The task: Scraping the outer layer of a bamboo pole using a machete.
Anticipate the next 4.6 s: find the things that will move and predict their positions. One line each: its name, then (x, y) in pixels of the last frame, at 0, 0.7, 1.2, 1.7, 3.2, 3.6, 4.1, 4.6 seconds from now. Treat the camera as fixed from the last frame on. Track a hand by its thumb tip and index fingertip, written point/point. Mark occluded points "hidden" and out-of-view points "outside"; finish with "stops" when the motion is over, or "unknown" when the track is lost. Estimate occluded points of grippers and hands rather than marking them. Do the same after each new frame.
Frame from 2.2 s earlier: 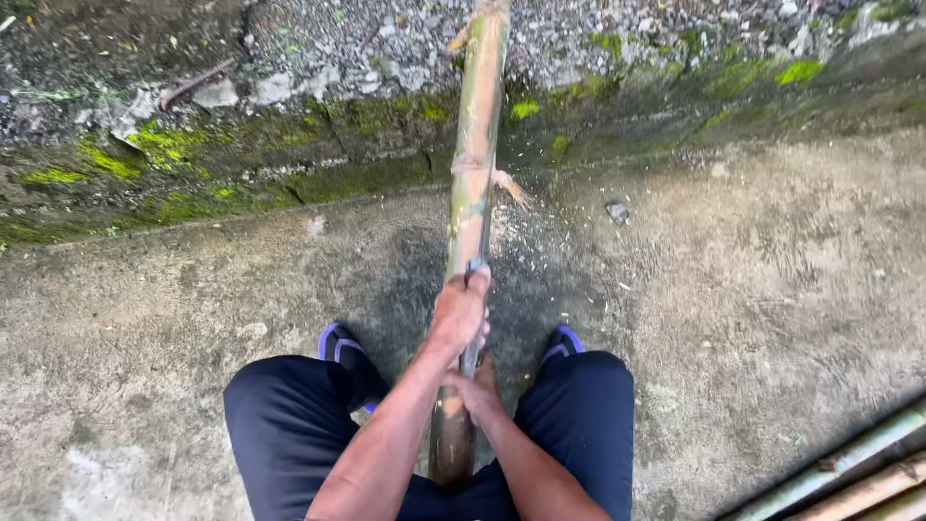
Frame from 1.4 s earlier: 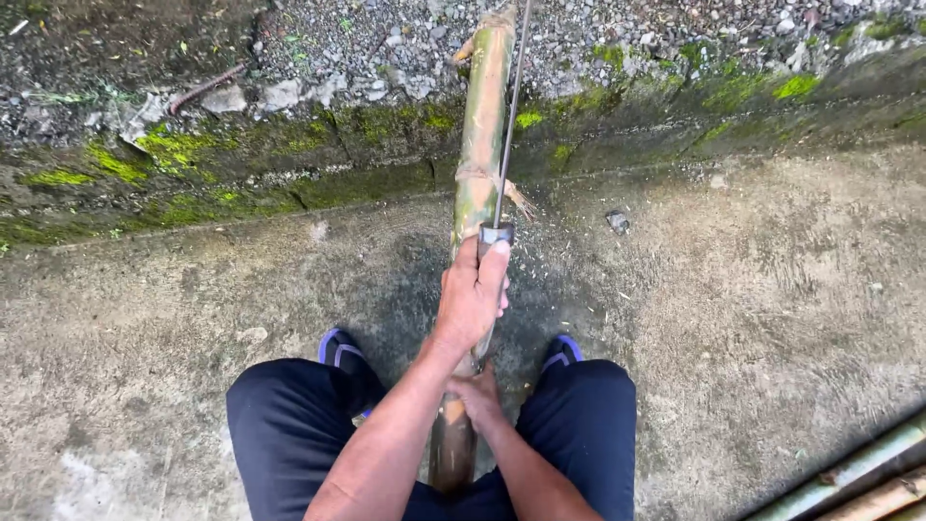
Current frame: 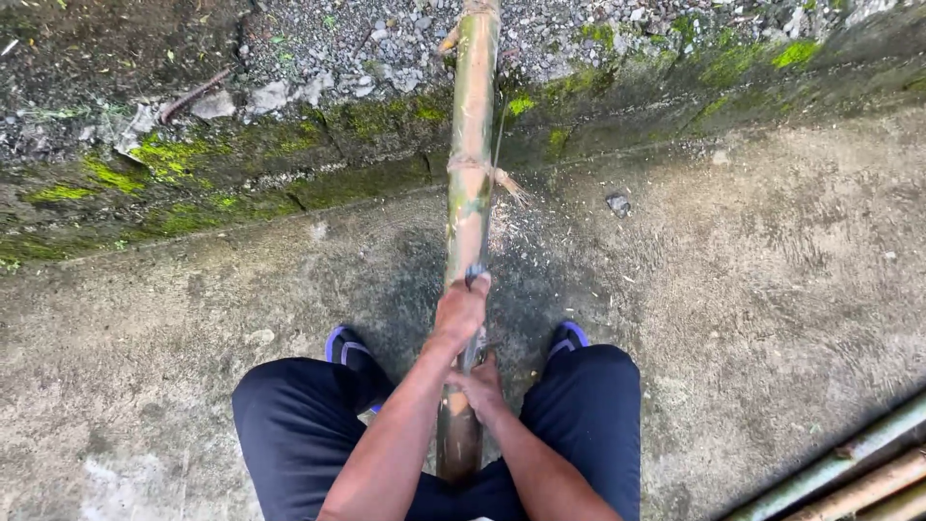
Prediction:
machete: (486, 217) (466, 235) (413, 279) (416, 274) (476, 233) (479, 230) stops
left hand: (485, 268)/(473, 279) (462, 298)/(465, 308) (443, 348)/(434, 342) (444, 349)/(435, 343) (473, 291)/(470, 296) (475, 285)/(476, 297) (469, 258)/(473, 274) (475, 258)/(475, 270)
right hand: (441, 374)/(484, 346) (471, 345)/(464, 340) (475, 338)/(461, 321) (465, 336)/(459, 323) (464, 332)/(477, 318) (448, 395)/(478, 352) (452, 390)/(475, 364) (450, 393)/(476, 366)

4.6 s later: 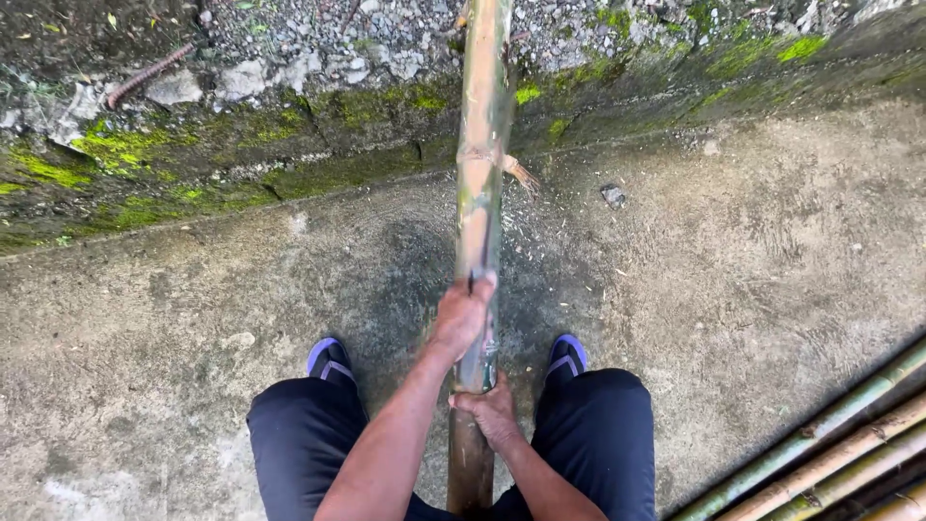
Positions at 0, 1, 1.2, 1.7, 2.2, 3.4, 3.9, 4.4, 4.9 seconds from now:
machete: (489, 224) (452, 180) (484, 220) (484, 228) (488, 218) (495, 201) stops
left hand: (486, 263)/(483, 273) (466, 243)/(475, 259) (476, 274)/(481, 297) (472, 277)/(479, 300) (474, 263)/(479, 280) (478, 255)/(454, 261) (500, 259)/(484, 282) (490, 259)/(484, 272) (497, 256)/(472, 268)

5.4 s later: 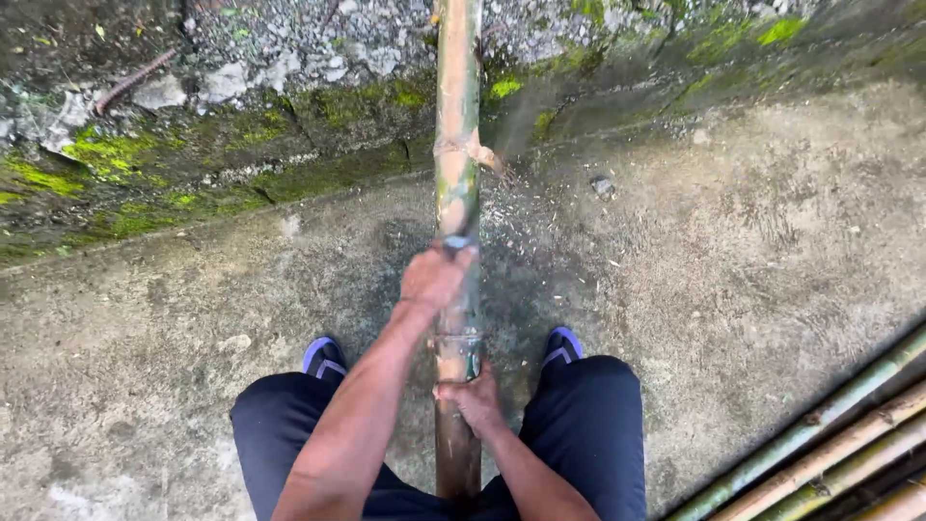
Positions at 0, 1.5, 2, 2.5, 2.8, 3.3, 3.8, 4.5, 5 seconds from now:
machete: (473, 210) (301, 110) (246, 4) (326, 60) (446, 203) (544, 201) (573, 192) (498, 197) (540, 203)
left hand: (476, 249)/(460, 257) (370, 163)/(347, 146) (285, 2)/(275, 3) (381, 113)/(361, 85) (450, 287)/(430, 252) (494, 287)/(473, 257) (501, 281)/(488, 246) (469, 255)/(449, 254) (487, 276)/(473, 258)

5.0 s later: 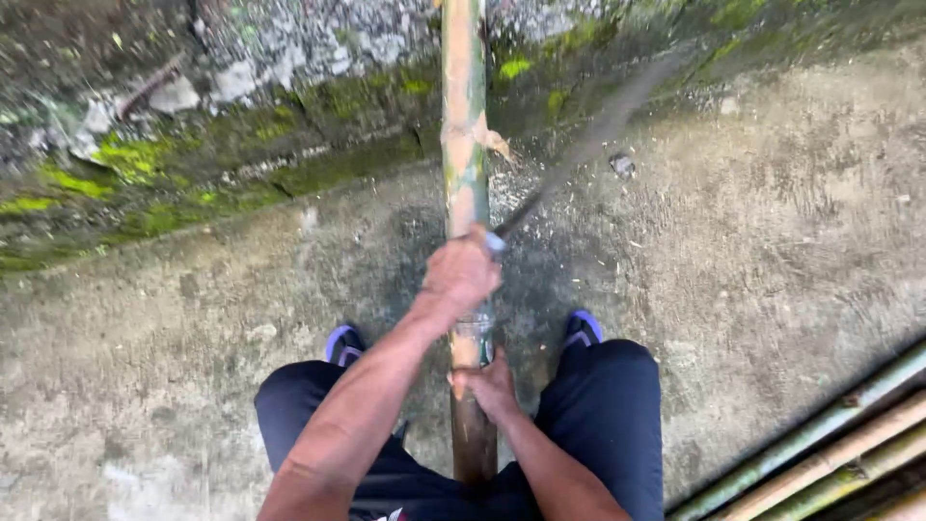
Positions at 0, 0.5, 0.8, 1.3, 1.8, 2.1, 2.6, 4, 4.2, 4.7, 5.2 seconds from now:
thick green bamboo pole: (467, 214) (466, 222) (464, 206) (465, 211) (466, 214) (467, 221) (462, 200) (466, 291) (475, 208) (474, 254) (468, 200)
machete: (544, 192) (575, 207) (514, 179) (572, 183) (487, 187) (527, 203) (558, 150) (428, 135) (453, 160) (447, 143) (472, 156)
left hand: (493, 268)/(479, 251) (501, 284)/(493, 265) (471, 245)/(461, 233) (493, 266)/(483, 240) (474, 253)/(449, 235) (499, 296)/(487, 267) (535, 235)/(509, 193) (485, 205)/(456, 178) (482, 224)/(460, 214) (476, 195)/(469, 202) (489, 205)/(471, 219)

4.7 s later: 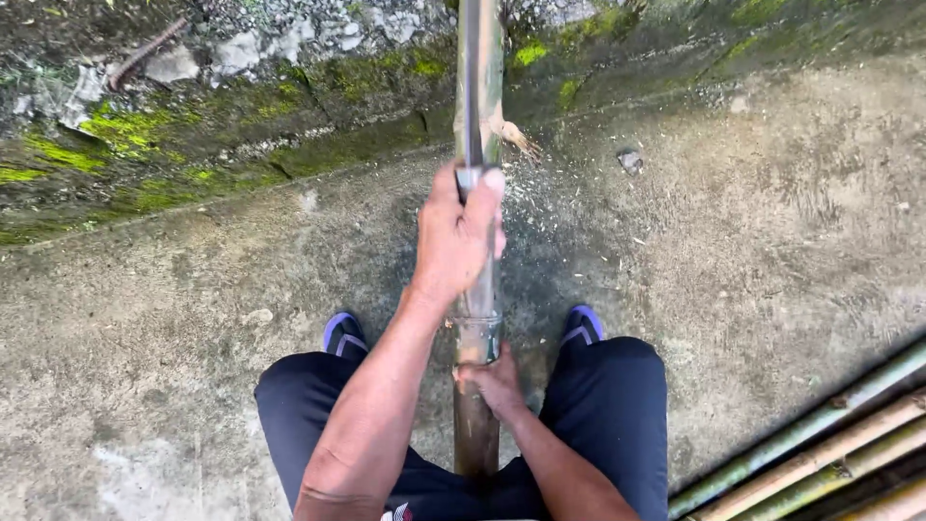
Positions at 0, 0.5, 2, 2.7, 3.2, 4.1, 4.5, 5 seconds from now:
thick green bamboo pole: (483, 239) (480, 183) (474, 202) (483, 215) (494, 210) (487, 211) (487, 209) (481, 216)
machete: (472, 123) (494, 138) (483, 167) (476, 137) (454, 135) (490, 174) (495, 195) (502, 207)
left hand: (501, 181)/(490, 187) (510, 192)/(489, 204) (493, 217)/(480, 229) (498, 196)/(492, 191) (478, 192)/(483, 192) (487, 227)/(492, 251) (492, 233)/(487, 241) (504, 257)/(501, 269)

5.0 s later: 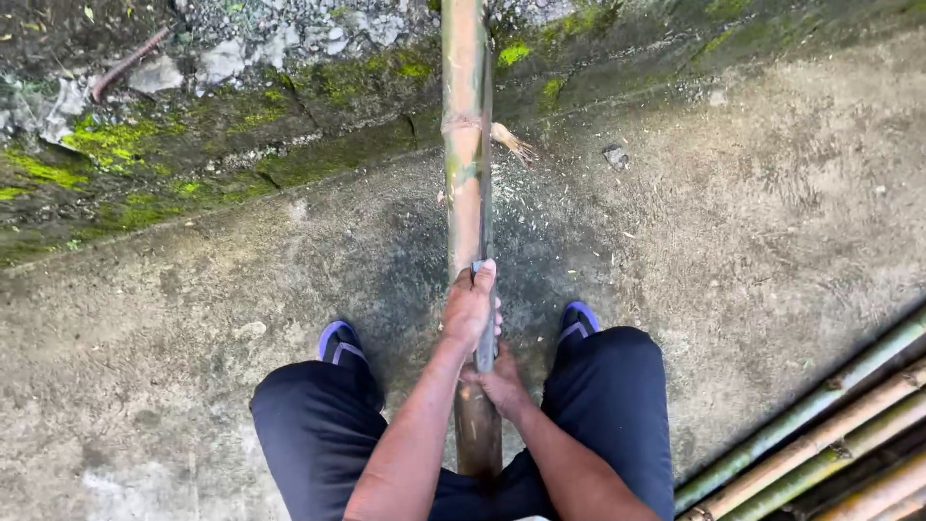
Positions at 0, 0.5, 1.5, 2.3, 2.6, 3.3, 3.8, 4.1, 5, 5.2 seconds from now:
thick green bamboo pole: (466, 224) (467, 218) (472, 214) (466, 217) (466, 208) (467, 203) (465, 220) (465, 210) (462, 211) (459, 194)
machete: (486, 214) (470, 219) (478, 189) (484, 199) (466, 171) (471, 161) (474, 186) (486, 168) (476, 193) (491, 157)
left hand: (490, 263)/(488, 275) (477, 285)/(482, 294) (474, 235)/(484, 257) (486, 244)/(490, 263) (485, 239)/(487, 235) (492, 232)/(491, 229) (487, 247)/(492, 254) (491, 243)/(476, 233) (476, 235)/(466, 246) (489, 198)/(488, 216)
right hand: (459, 376)/(478, 340) (458, 353)/(474, 333) (462, 370)/(469, 339) (458, 373)/(477, 339) (460, 368)/(476, 333) (462, 368)/(472, 339) (458, 369)/(467, 341) stops

